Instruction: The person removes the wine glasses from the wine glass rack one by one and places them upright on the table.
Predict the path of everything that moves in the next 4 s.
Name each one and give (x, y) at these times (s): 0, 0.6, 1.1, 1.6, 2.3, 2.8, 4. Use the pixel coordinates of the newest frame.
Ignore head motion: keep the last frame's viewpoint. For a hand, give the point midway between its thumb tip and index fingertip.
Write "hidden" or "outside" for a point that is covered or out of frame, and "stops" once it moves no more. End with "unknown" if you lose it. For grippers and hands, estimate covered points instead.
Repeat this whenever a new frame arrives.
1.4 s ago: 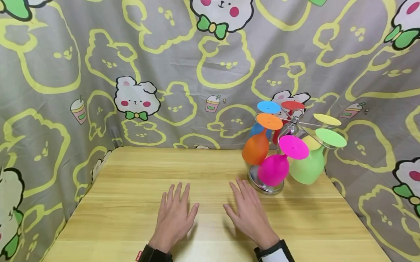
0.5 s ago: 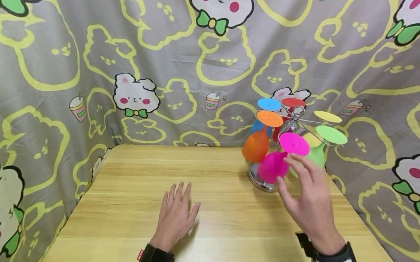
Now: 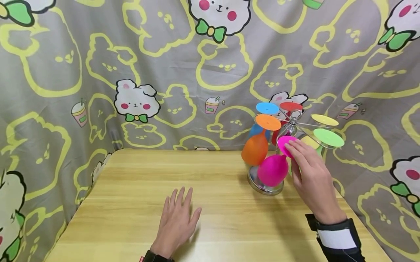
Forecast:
pink plastic wine glass: (276, 166) (275, 169) (270, 164) (276, 156) (290, 164) (269, 181) (243, 179)
right hand: (294, 155) (293, 155) (290, 149) (297, 137) (311, 145) (305, 154) (255, 188)

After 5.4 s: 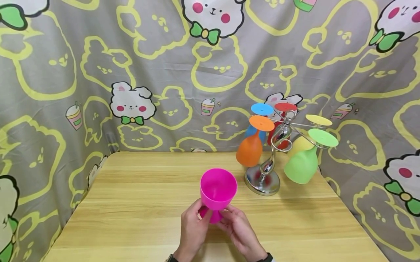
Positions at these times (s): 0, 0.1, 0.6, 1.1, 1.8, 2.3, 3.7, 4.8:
pink plastic wine glass: (217, 194) (217, 193) (210, 190) (173, 181) (138, 188) (128, 191) (120, 170) (119, 166)
left hand: (218, 204) (217, 204) (213, 202) (184, 196) (147, 200) (138, 203) (129, 182) (129, 179)
right hand: (223, 207) (222, 207) (219, 209) (225, 204) (243, 208) (246, 210) (237, 213) (240, 214)

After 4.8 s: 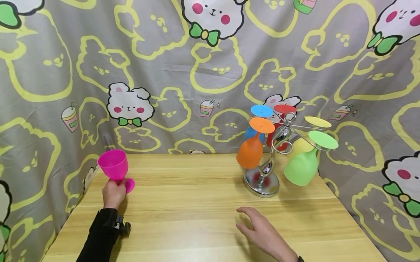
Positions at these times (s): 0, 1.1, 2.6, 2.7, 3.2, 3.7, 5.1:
green plastic wine glass: (305, 163) (305, 163) (305, 163) (305, 163) (305, 163) (305, 163) (293, 155)
left hand: (127, 181) (142, 190) (179, 209) stops
right hand: (240, 217) (237, 208) (267, 195) (274, 190) (327, 158) (334, 143) (324, 131)

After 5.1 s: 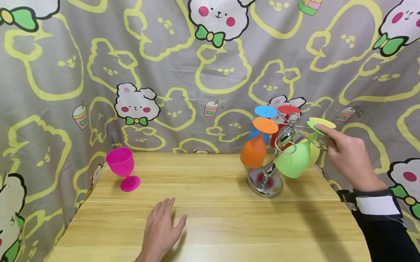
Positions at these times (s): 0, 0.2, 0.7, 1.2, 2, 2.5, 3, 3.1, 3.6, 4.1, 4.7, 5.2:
green plastic wine glass: (297, 155) (300, 153) (318, 168) (312, 180) (272, 207) (247, 200) (226, 196) (223, 196) (215, 199) (210, 198) (210, 196) (197, 192)
left hand: (183, 208) (183, 208) (183, 208) (185, 208) (186, 207) (189, 206) (202, 203) (206, 203) (214, 210) (213, 210) (213, 209) (204, 204)
right hand: (328, 131) (332, 130) (349, 141) (344, 151) (300, 173) (270, 191) (243, 204) (239, 206) (221, 213) (217, 211) (216, 212) (225, 206)

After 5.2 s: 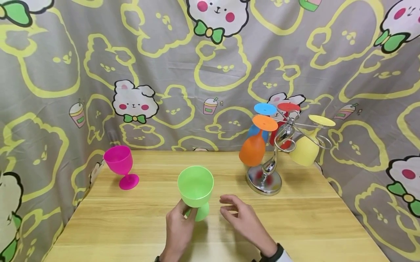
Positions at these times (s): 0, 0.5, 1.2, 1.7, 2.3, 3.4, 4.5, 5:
green plastic wine glass: (196, 191) (182, 194) (169, 194) (159, 190) (151, 177) (146, 164) stops
left hand: (203, 203) (186, 205) (173, 207) (167, 201) (161, 187) (156, 174) (150, 180) (170, 192)
right hand: (224, 205) (246, 201) (255, 207) (255, 209) (254, 210) (256, 213) (253, 210) (248, 205)

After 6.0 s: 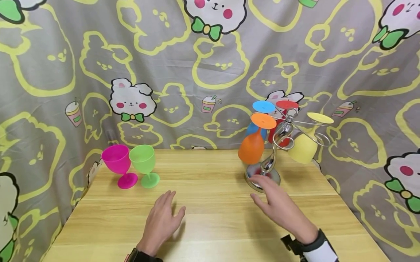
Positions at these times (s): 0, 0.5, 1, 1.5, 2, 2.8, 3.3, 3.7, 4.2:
orange plastic wine glass: (253, 143) (253, 143) (253, 144) (247, 144) (247, 142) (261, 148) (247, 158) (231, 181) (226, 195)
right hand: (254, 188) (271, 146) (266, 125) (258, 121) (259, 118) (275, 123) (262, 125) (252, 147) (254, 173)

